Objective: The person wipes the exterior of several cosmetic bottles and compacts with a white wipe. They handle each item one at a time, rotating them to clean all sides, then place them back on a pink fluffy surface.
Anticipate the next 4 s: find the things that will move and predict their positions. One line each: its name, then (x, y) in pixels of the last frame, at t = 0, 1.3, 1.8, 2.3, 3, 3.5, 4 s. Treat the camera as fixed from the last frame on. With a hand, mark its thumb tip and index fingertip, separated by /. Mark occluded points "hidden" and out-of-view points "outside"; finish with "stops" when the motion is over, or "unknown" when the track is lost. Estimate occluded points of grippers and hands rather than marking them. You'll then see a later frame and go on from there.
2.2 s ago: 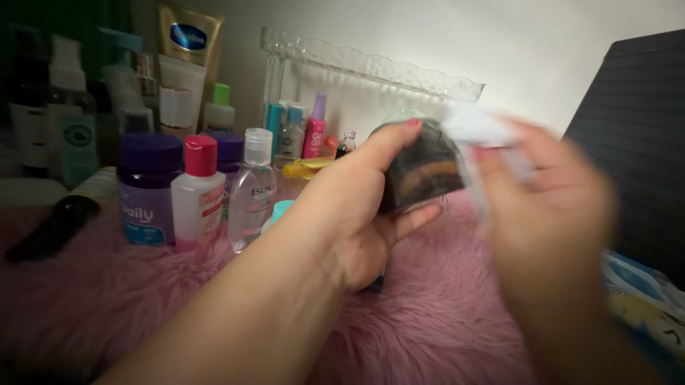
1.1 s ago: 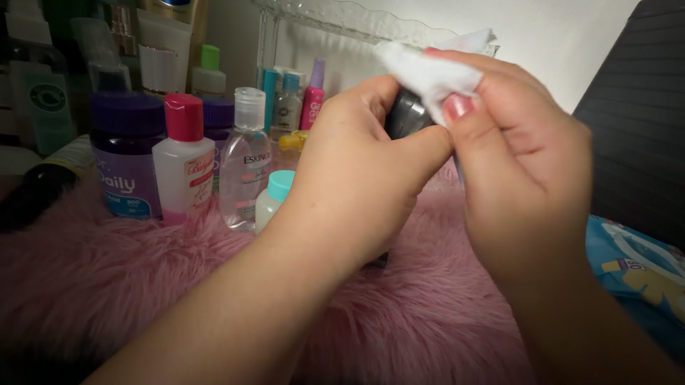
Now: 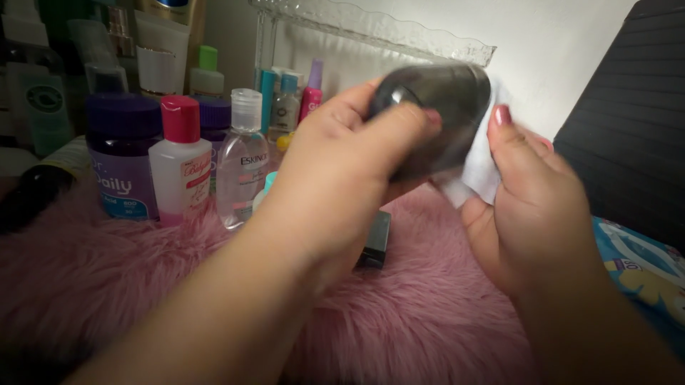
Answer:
dark translucent plastic case: (430, 120) (390, 141) (383, 136) (412, 146) (388, 136) (422, 147) (429, 151)
white wipe: (482, 155) (412, 146) (396, 153) (422, 90) (392, 161) (485, 177) (493, 188)
left hand: (421, 117)/(435, 93) (374, 113)/(386, 111) (309, 96)/(378, 96) (308, 99)/(409, 103) (326, 82)/(387, 93) (361, 107)/(406, 113) (441, 150)/(418, 122)
right hand: (503, 115)/(454, 101) (445, 169)/(424, 133) (427, 179)/(406, 139) (440, 102)/(417, 100) (431, 195)/(403, 164) (491, 136)/(456, 115) (495, 129)/(458, 126)

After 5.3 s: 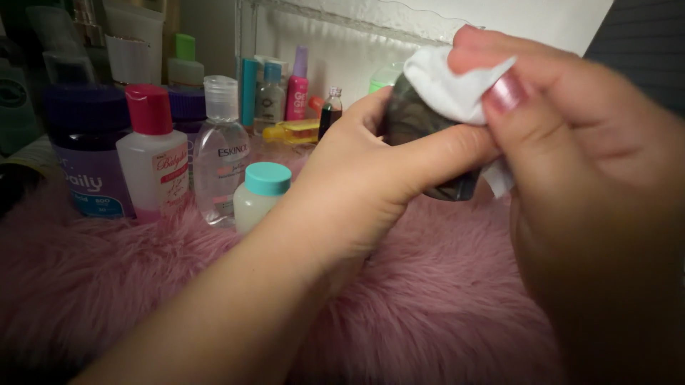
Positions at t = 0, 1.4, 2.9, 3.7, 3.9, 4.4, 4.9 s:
dark translucent plastic case: (433, 130) (393, 119) (398, 117) (389, 142) (397, 152) (379, 131) (372, 132)
white wipe: (452, 88) (457, 110) (457, 140) (420, 120) (399, 118) (373, 188) (429, 193)
left hand: (508, 131)/(483, 110) (316, 80)/(409, 88) (334, 81)/(394, 83) (324, 104)/(412, 115) (339, 105)/(423, 110) (319, 108)/(407, 125) (302, 92)/(391, 93)
right hand: (516, 92)/(477, 66) (486, 60)/(446, 69) (465, 113)/(457, 82) (427, 106)/(408, 98) (407, 99)/(389, 98) (396, 182)/(375, 182) (445, 157)/(429, 143)

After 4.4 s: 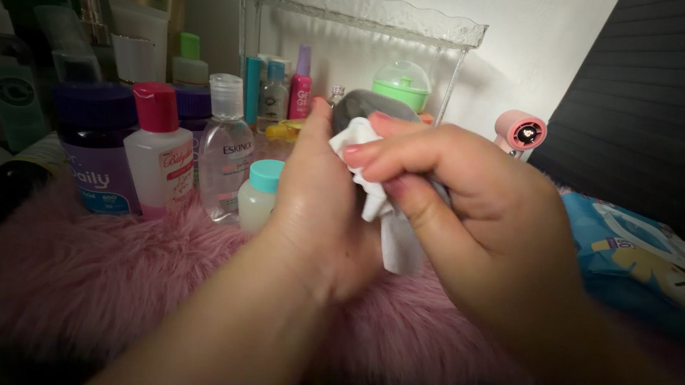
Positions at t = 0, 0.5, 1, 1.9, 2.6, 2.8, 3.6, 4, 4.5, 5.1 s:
dark translucent plastic case: (380, 126) (373, 127) (368, 134) (404, 196) (402, 228) stops
white wipe: (375, 182) (429, 188) (376, 114) (506, 207) (428, 18) (402, 12) (391, 55) (446, 45) outside outside
small yellow oil bottle: (285, 130) (285, 130) (285, 130) (285, 130) (285, 130) (285, 130) (303, 33) hidden hidden hidden
left hand: (320, 103)/(408, 120) (303, 86)/(392, 88) (316, 92)/(400, 84) (431, 132)/(395, 118) (305, 103)/(285, 90) (296, 116)/(277, 100) (295, 49)/(300, 52) outside outside outside
right hand: (397, 176)/(376, 176) (446, 152)/(430, 138) (398, 100)/(375, 84) (520, 183)/(487, 171) outside outside (410, 19)/(397, 14) outside outside outside

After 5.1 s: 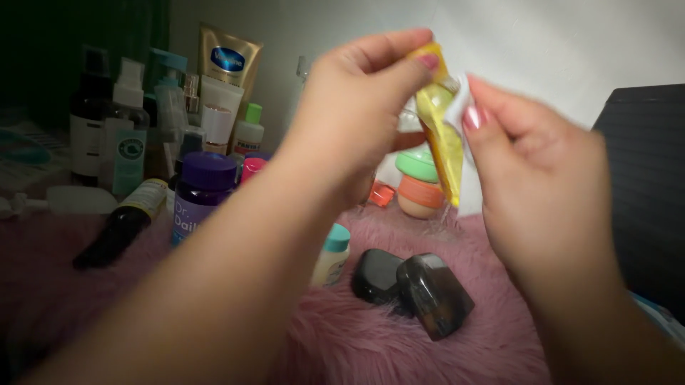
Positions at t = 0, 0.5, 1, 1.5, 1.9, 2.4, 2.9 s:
white wipe: (467, 150) (456, 161) (449, 151) (453, 218) (483, 216) (450, 132) (487, 160)
small yellow oil bottle: (440, 126) (422, 120) (421, 130) (428, 130) (425, 144) (433, 140) (438, 167)
left hand: (438, 61)/(440, 43) (403, 47)/(403, 25) (405, 67)/(406, 39) (419, 79)/(426, 37) (427, 119)/(408, 114) (427, 114)/(424, 105) (420, 138)/(425, 132)
right hand: (472, 113)/(460, 82) (459, 163)/(459, 118) (457, 160)/(452, 112) (497, 183)/(459, 152) (506, 178)/(484, 170) (462, 156)/(457, 124) (486, 117)/(460, 125)

